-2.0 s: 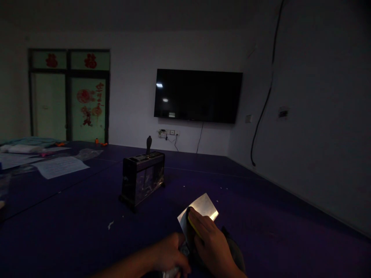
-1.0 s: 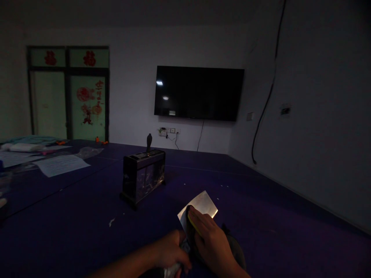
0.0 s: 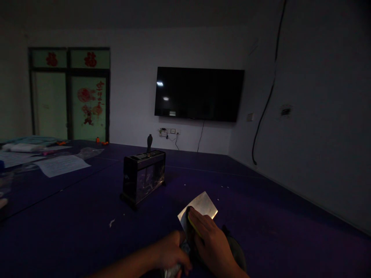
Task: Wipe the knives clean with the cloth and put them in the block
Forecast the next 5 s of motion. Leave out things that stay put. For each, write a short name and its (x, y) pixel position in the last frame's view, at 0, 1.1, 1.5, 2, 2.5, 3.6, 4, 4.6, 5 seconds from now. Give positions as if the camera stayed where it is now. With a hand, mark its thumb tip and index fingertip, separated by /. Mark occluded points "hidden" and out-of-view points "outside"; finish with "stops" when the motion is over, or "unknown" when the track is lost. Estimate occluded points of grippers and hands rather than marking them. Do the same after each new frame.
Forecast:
dark grey and yellow cloth: (201, 245) (201, 244) (201, 245) (202, 245) (201, 244) (203, 244) (202, 245) (214, 237) (215, 237)
left hand: (190, 273)/(192, 255) (193, 274)/(192, 256) (192, 274)/(191, 256) (191, 274)/(192, 257) (193, 273)/(194, 257) (192, 276)/(191, 258) (193, 276)/(191, 259) outside/(197, 259) outside/(196, 258)
right hand: (204, 236)/(187, 215) (203, 236)/(186, 215) (203, 237)/(187, 215) (203, 236)/(186, 215) (204, 238)/(186, 216) (203, 235)/(189, 212) (205, 237)/(186, 216) (211, 221)/(199, 200) (216, 223)/(200, 202)

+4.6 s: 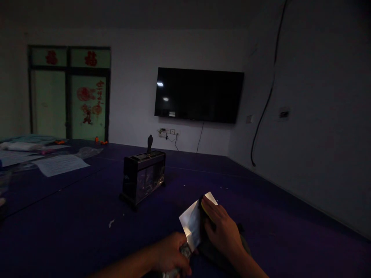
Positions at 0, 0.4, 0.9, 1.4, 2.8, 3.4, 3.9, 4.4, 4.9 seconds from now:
right hand: (211, 222)/(200, 201) (216, 224)/(200, 203) (211, 228)/(197, 206) (212, 224)/(202, 203) (212, 224)/(201, 204) (215, 219)/(204, 202) (217, 224)/(207, 200) (217, 221)/(202, 202) (220, 221)/(209, 199)

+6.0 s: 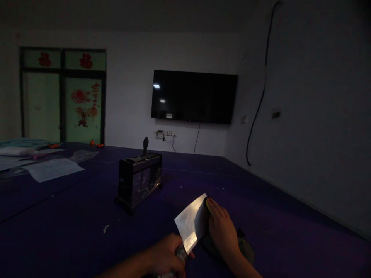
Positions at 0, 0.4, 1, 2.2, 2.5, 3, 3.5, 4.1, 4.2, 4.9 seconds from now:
left hand: outside/(193, 261) outside/(191, 256) (184, 277)/(193, 254) stops
right hand: (215, 218)/(207, 201) (209, 223)/(196, 205) (208, 226)/(194, 207) (208, 226)/(197, 207) (211, 223)/(202, 204) stops

